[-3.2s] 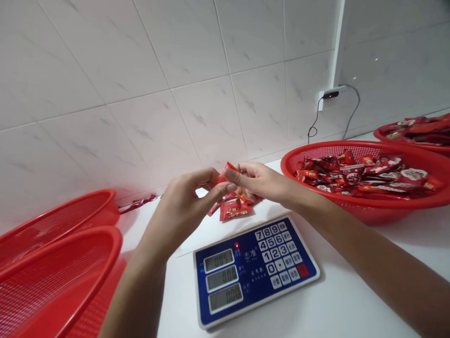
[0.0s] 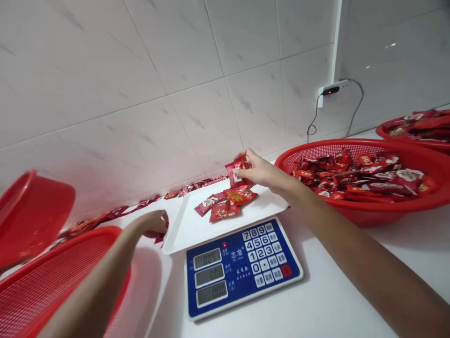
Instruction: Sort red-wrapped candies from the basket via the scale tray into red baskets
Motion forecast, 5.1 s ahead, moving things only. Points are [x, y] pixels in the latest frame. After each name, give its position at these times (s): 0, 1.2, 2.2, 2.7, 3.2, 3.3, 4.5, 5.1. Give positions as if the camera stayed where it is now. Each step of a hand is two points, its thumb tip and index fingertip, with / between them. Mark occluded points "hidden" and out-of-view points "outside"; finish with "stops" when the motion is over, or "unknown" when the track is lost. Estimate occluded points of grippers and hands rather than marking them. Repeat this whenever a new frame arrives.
bunch of red-wrapped candies: [225, 203] [225, 203] [225, 203] [225, 203] [225, 203] [225, 203] [225, 203] [238, 200]
dark red candy with white label: [238, 173] [206, 180] [164, 180] [170, 183] [180, 187] [183, 187] [254, 207] [324, 146]
slim red candy: hidden hidden [215, 188] [220, 165] [203, 329] [198, 331] [253, 243] [324, 170]
orange-red candy with gold lettering: hidden [234, 159] [224, 175] [247, 155] [226, 171] [231, 166] [274, 219] [355, 164]
right hand: [231, 172]/[234, 162] [216, 165]/[222, 156] [223, 183]/[219, 174] [226, 161]/[223, 155] [202, 176]/[191, 172] [206, 172]/[197, 168] [252, 216]/[249, 215] [324, 147]/[326, 155]

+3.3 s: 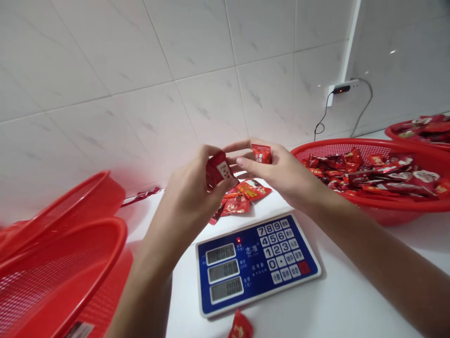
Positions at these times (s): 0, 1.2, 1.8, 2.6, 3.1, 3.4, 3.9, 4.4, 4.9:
bunch of red-wrapped candies: [240, 198] [240, 198] [251, 192] [171, 238] [41, 314] hidden hidden hidden hidden
dark red candy with white label: [219, 170] [291, 196] [359, 138] [340, 143] [229, 178] [236, 190] stops
slim red candy: [240, 326] [299, 232] [361, 162] [349, 170] hidden hidden hidden hidden [223, 206]
orange-red candy with gold lettering: [262, 153] [302, 211] [387, 158] [375, 157] [250, 172] [252, 169] [256, 163] [260, 157] [234, 167]
left hand: [234, 177]/[226, 160] [289, 192]/[295, 188] [262, 206]/[256, 185] unknown
right hand: [233, 158]/[224, 153] [282, 206]/[274, 207] [355, 140]/[354, 148] [337, 147]/[342, 150] [234, 179]/[241, 186] [245, 173]/[246, 174] [237, 191]/[230, 178] [259, 169]/[248, 155] [224, 177]/[222, 157]

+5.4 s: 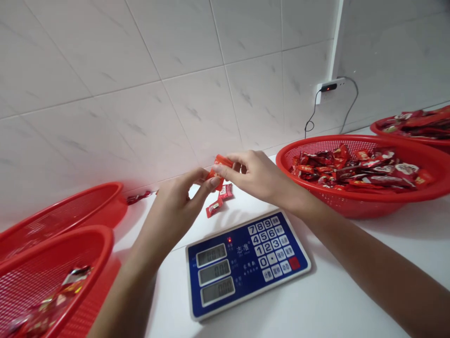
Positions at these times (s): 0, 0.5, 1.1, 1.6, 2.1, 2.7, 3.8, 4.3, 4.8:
orange-red candy with gold lettering: [222, 164] [208, 162] [215, 165] [228, 202] stops
left hand: [222, 178]/[217, 186] [201, 167]/[204, 180] [209, 168]/[208, 190] [188, 174]/[196, 187] [208, 189]/[206, 191] [206, 186]/[206, 190] [198, 187]/[198, 191] [203, 191]/[203, 193] [203, 189]/[201, 192]
right hand: [214, 166]/[224, 182] [203, 168]/[219, 179] [203, 170]/[213, 186] [294, 168]/[291, 158] [332, 187]/[315, 183] [324, 198]/[299, 182] unknown

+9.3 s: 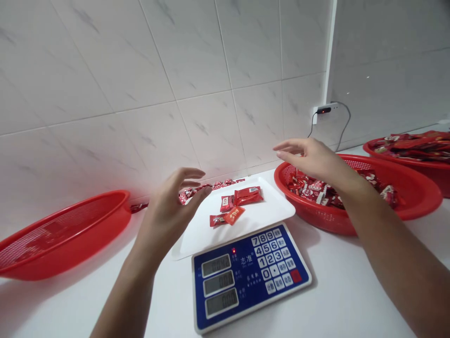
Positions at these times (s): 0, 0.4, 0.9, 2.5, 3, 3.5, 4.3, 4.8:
red candy with silver edges: hidden hidden hidden hidden hidden hidden [299, 148] [213, 186]
small dark red candy: hidden hidden hidden hidden hidden hidden [322, 146] [236, 185]
left hand: [210, 186]/[204, 179] [213, 188]/[207, 181] [217, 189]/[211, 182] [217, 191]/[210, 184] [216, 191]/[209, 184] [218, 194]/[211, 189] [221, 196]/[214, 190] [218, 188]/[212, 190]
right hand: [276, 153]/[271, 152] [269, 160]/[264, 157] [270, 159]/[265, 156] unknown

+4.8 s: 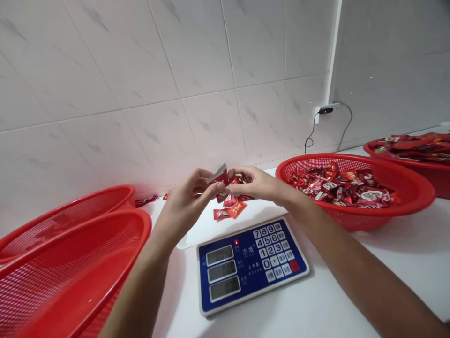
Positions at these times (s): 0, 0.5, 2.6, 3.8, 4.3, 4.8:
red candy with silver edges: [219, 180] [219, 181] [227, 205] [227, 205] hidden hidden
small dark red candy: [240, 179] [247, 181] [257, 166] [278, 149] [258, 190] [265, 179]
left hand: [225, 182]/[218, 184] [222, 177]/[216, 187] [177, 263]/[191, 247] [191, 161]/[187, 160] [254, 206]/[243, 182] [247, 196]/[242, 190]
right hand: [224, 193]/[224, 185] [230, 197]/[229, 191] [239, 168]/[237, 161] [252, 149]/[248, 145] [260, 194]/[254, 195] [258, 189]/[251, 187]

